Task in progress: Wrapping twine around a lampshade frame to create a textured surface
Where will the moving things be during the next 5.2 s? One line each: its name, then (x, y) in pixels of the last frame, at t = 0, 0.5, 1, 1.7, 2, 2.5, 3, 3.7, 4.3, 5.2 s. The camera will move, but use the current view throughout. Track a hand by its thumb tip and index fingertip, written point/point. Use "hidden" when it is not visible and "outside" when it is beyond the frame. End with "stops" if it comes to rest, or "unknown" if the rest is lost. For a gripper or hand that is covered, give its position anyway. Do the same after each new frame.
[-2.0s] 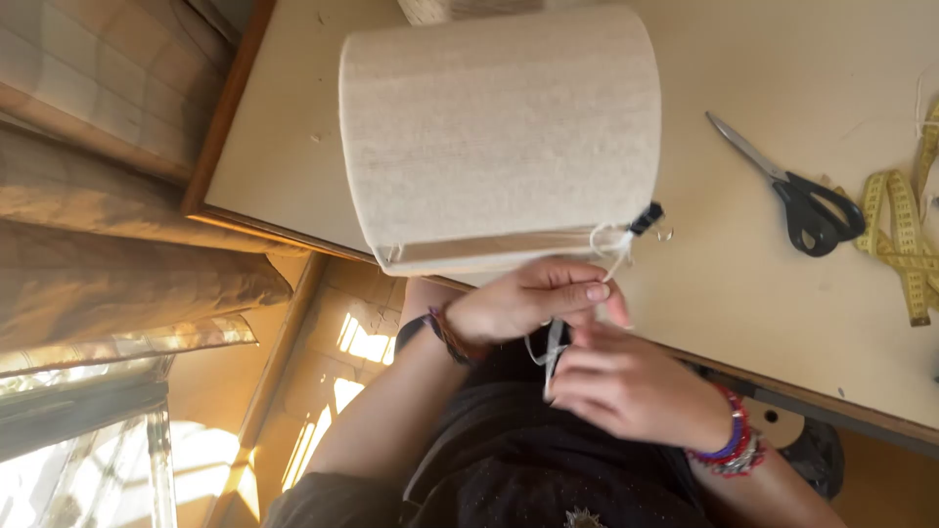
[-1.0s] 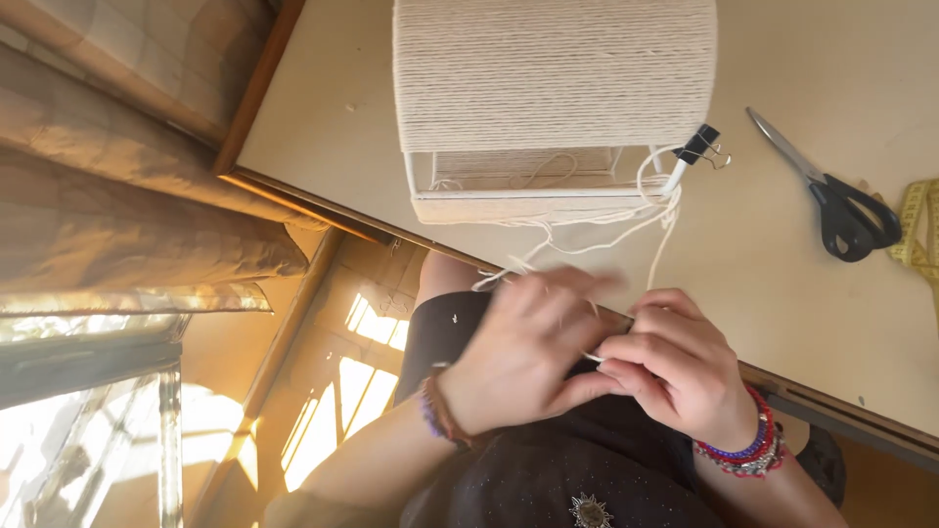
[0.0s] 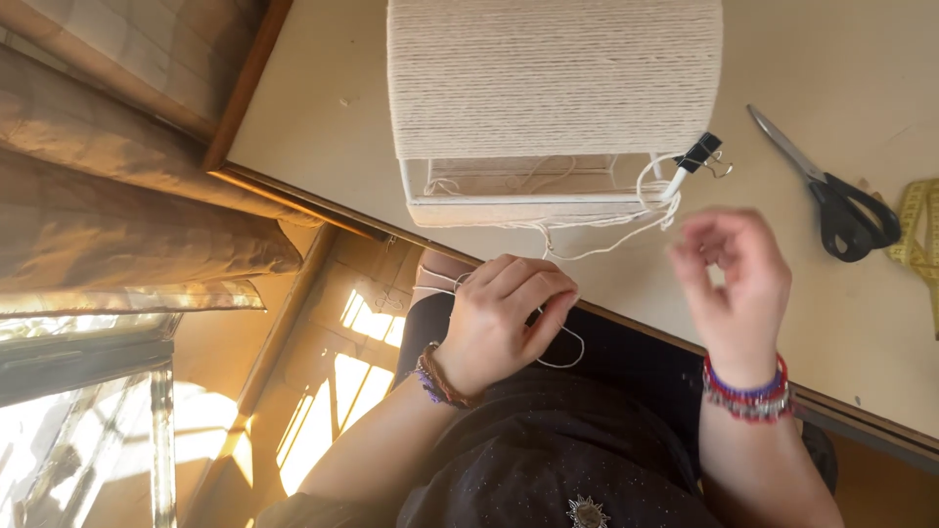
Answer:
twine-wrapped lampshade frame: (555, 100) (555, 97) (552, 109) (557, 114) (557, 114) (557, 114) (538, 89) (541, 99) (542, 93) (548, 78)
loose strand of white twine: (602, 249) (698, 262) (702, 272) (649, 294) (693, 314) (657, 313) (606, 323) (658, 274) (651, 268) (606, 314)
left hand: (572, 289)/(570, 289) (547, 240)/(552, 224) (617, 226)/(611, 223) (630, 351)/(622, 325) (539, 304)/(537, 295) (596, 339)/(587, 347) (623, 268)/(606, 266) (635, 304)/(663, 296) (644, 310)/(607, 331) (643, 223)/(684, 230)
right hand: (675, 241)/(689, 228) (761, 232)/(740, 241) (731, 269)/(723, 270) (694, 293)/(646, 274) (839, 290)/(792, 328) (758, 299)/(717, 275) (587, 389)/(587, 395) (652, 306)/(628, 307) (663, 244)/(652, 268) (578, 375)/(581, 375)

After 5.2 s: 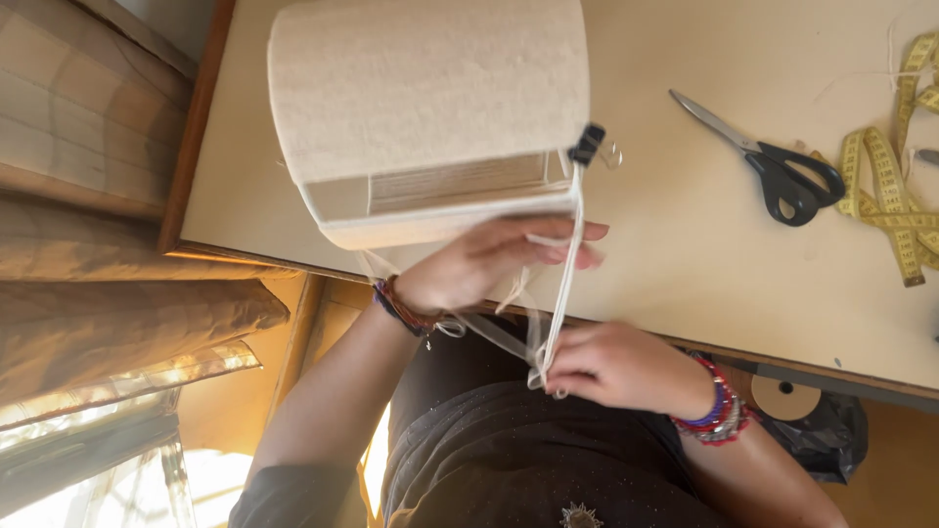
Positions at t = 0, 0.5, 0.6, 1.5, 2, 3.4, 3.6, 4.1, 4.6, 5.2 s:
twine-wrapped lampshade frame: (433, 117) (433, 130) (433, 119) (431, 118) (431, 119) (462, 117) (459, 116) (474, 103) (469, 92) (468, 94)
loose strand of white twine: (558, 323) (562, 291) (567, 298) (538, 307) (496, 234) (432, 226) (434, 220) (474, 214) (472, 204) (472, 192)
black binder clip: (587, 145) (587, 145) (587, 145) (587, 145) (587, 145) (618, 174) (616, 184) hidden hidden hidden
left hand: (554, 236)/(602, 233) (563, 286)/(564, 311) (547, 260)/(572, 277) (505, 269)/(536, 296) (459, 273)/(472, 278) (350, 251)/(360, 242) (347, 239)/(361, 233) (380, 228)/(396, 230) (374, 221)/(384, 220) (366, 205)/(380, 206)
right hand: (538, 389)/(544, 386) (586, 261)/(579, 272) (581, 303)/(582, 314) (570, 282)/(576, 288) (575, 229)/(598, 191) (616, 194)/(618, 185) (638, 189)/(627, 194) (651, 207)/(654, 212) (630, 177)/(624, 177) (627, 164)/(619, 162)

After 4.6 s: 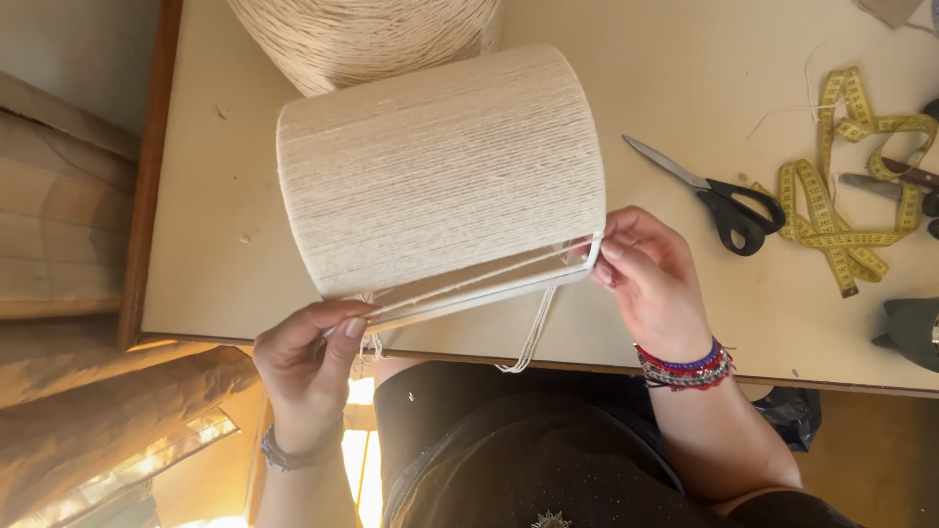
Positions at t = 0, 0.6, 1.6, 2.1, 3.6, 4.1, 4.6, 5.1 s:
twine-wrapped lampshade frame: (443, 188) (442, 188) (453, 190) (464, 178) (463, 197) (466, 210) (463, 229) (463, 229)
loose strand of white twine: (455, 286) (454, 276) (390, 276) (362, 316) (634, 207) (643, 230) (645, 299) (587, 293)
left hand: (360, 318)/(369, 313) (349, 304)/(364, 302) (304, 298)/(308, 282) (388, 227)/(405, 215) (367, 291)/(389, 310) (356, 329)/(320, 334) (583, 291)/(653, 263) (587, 319)/(616, 244)
right hand: (603, 246)/(597, 245) (598, 232)/(590, 226) (613, 229)/(608, 208) (618, 225)/(599, 176) (656, 191)/(649, 212) (671, 239)/(653, 241) (657, 323)/(666, 310) (733, 313)/(716, 309)

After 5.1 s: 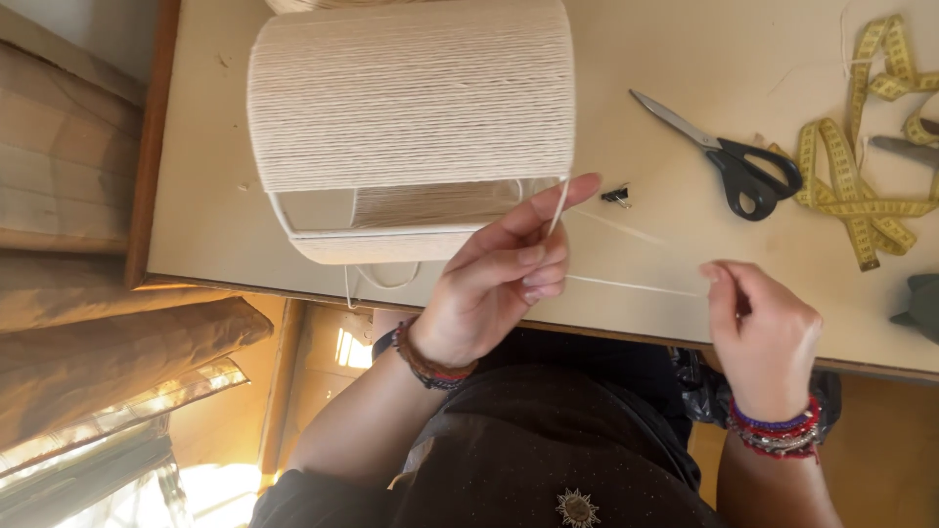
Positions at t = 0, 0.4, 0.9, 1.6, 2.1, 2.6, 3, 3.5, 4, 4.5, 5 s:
loose strand of white twine: (565, 242) (553, 228) (544, 228) (559, 244) (604, 229) (601, 229) (567, 249) (579, 253) (588, 243) (557, 250) (579, 242)
left hand: (545, 253)/(586, 182) (524, 272)/(570, 201) (516, 276)/(566, 211) (524, 286)/(576, 218) (512, 287)/(557, 217) (505, 276)/(553, 205) (510, 279)/(552, 211) (503, 280)/(550, 203) (504, 283)/(553, 210) (520, 303)/(568, 227) (522, 302)/(558, 221)
right hand: (724, 273)/(708, 270) (617, 249)/(620, 223) (602, 203)/(589, 204) (603, 273)/(606, 248) (872, 215)/(861, 200) (636, 298)/(663, 270) (590, 238)/(580, 238) (649, 290)/(670, 268) (702, 248)/(688, 216) (582, 273)/(587, 231) (649, 248)/(633, 238)

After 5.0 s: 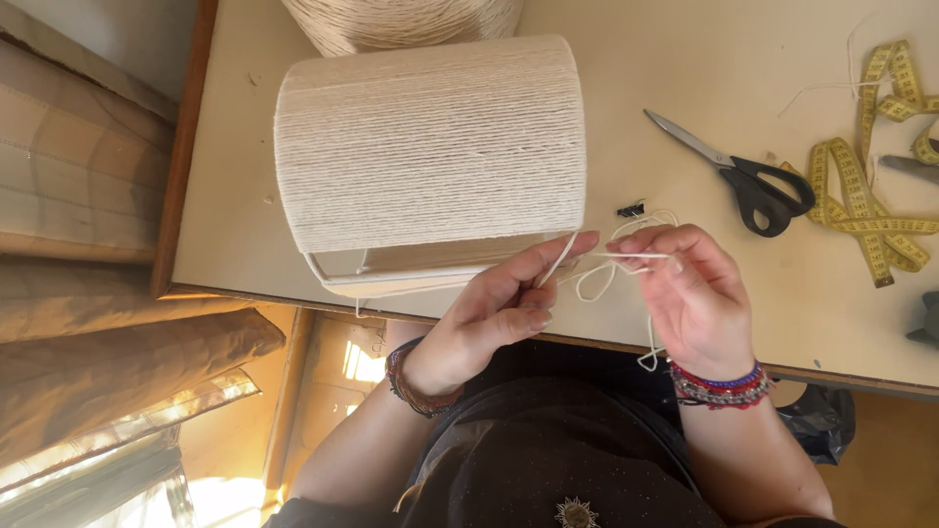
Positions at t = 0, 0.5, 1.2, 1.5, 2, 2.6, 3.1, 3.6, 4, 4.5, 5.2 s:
twine-wrapped lampshade frame: (431, 166) (431, 166) (401, 169) (388, 162) (408, 158) (427, 163) (461, 168) (455, 161) (388, 133) (420, 128) (418, 141)
loose strand of white twine: (602, 257) (579, 263) (439, 257) (434, 244) (438, 244) (433, 244) (387, 260) (477, 301) (533, 290) (508, 274) (609, 165)
left hand: (548, 314)/(583, 237) (575, 330)/(593, 247) (351, 278)/(325, 279) (343, 257)/(306, 268) (346, 258)/(310, 273) (350, 259)/(311, 273) (318, 274)/(318, 268) (367, 209)/(390, 219) (415, 169)/(432, 154) (339, 188)/(364, 183) (347, 262)/(332, 256)
right hand: (670, 263)/(653, 254) (600, 261)/(582, 237) (580, 242)/(568, 241) (594, 225)/(571, 240) (596, 222)/(579, 243) (604, 219)/(587, 239) (639, 214)/(614, 224) (628, 203)/(605, 200) (568, 191)/(505, 208) (625, 165)/(576, 105) (631, 163)/(617, 174)

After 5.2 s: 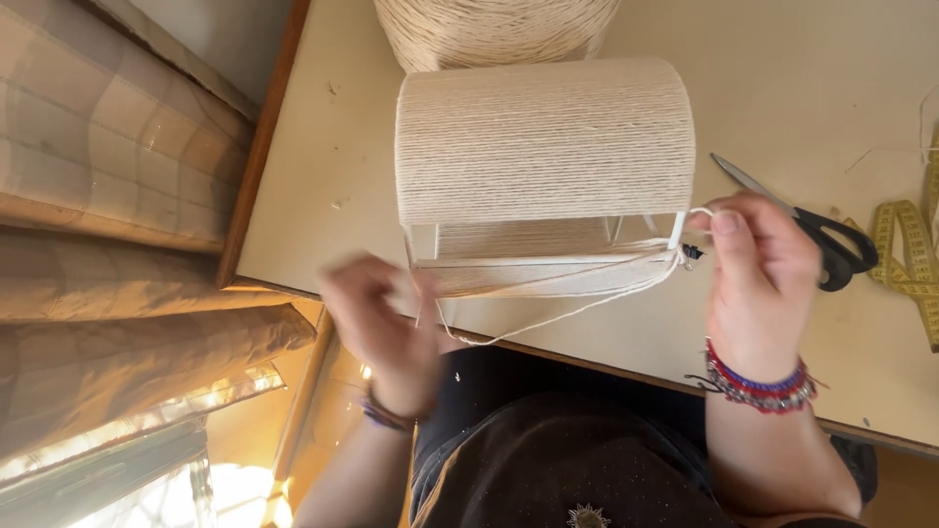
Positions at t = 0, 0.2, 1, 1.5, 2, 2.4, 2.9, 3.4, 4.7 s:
twine-wrapped lampshade frame: (544, 176) (544, 176) (544, 176) (528, 191) (540, 185) (544, 183) (541, 181) (527, 173) (524, 177)
loose strand of white twine: (698, 213) (711, 232) (668, 262) (599, 264) (451, 246) (412, 252) (551, 282) (542, 278) (543, 279)
black binder clip: (691, 252) (691, 252) (691, 252) hidden hidden hidden hidden (695, 249) (690, 201)
left hand: (440, 283)/(424, 276) (641, 279)/(702, 274) (687, 317)/(688, 221) (605, 300)/(633, 241) (387, 267)/(396, 260) (387, 248)/(406, 254) (398, 239)/(389, 264) (390, 227)/(407, 229) (394, 233)/(400, 244)
right hand: (724, 214)/(705, 222) (730, 242)/(720, 237) (722, 367)/(748, 353) (631, 259)/(619, 242) (671, 240)/(667, 235) (684, 241)/(678, 239) (717, 240)/(708, 223) (687, 257)/(703, 246) (711, 217)/(751, 201)

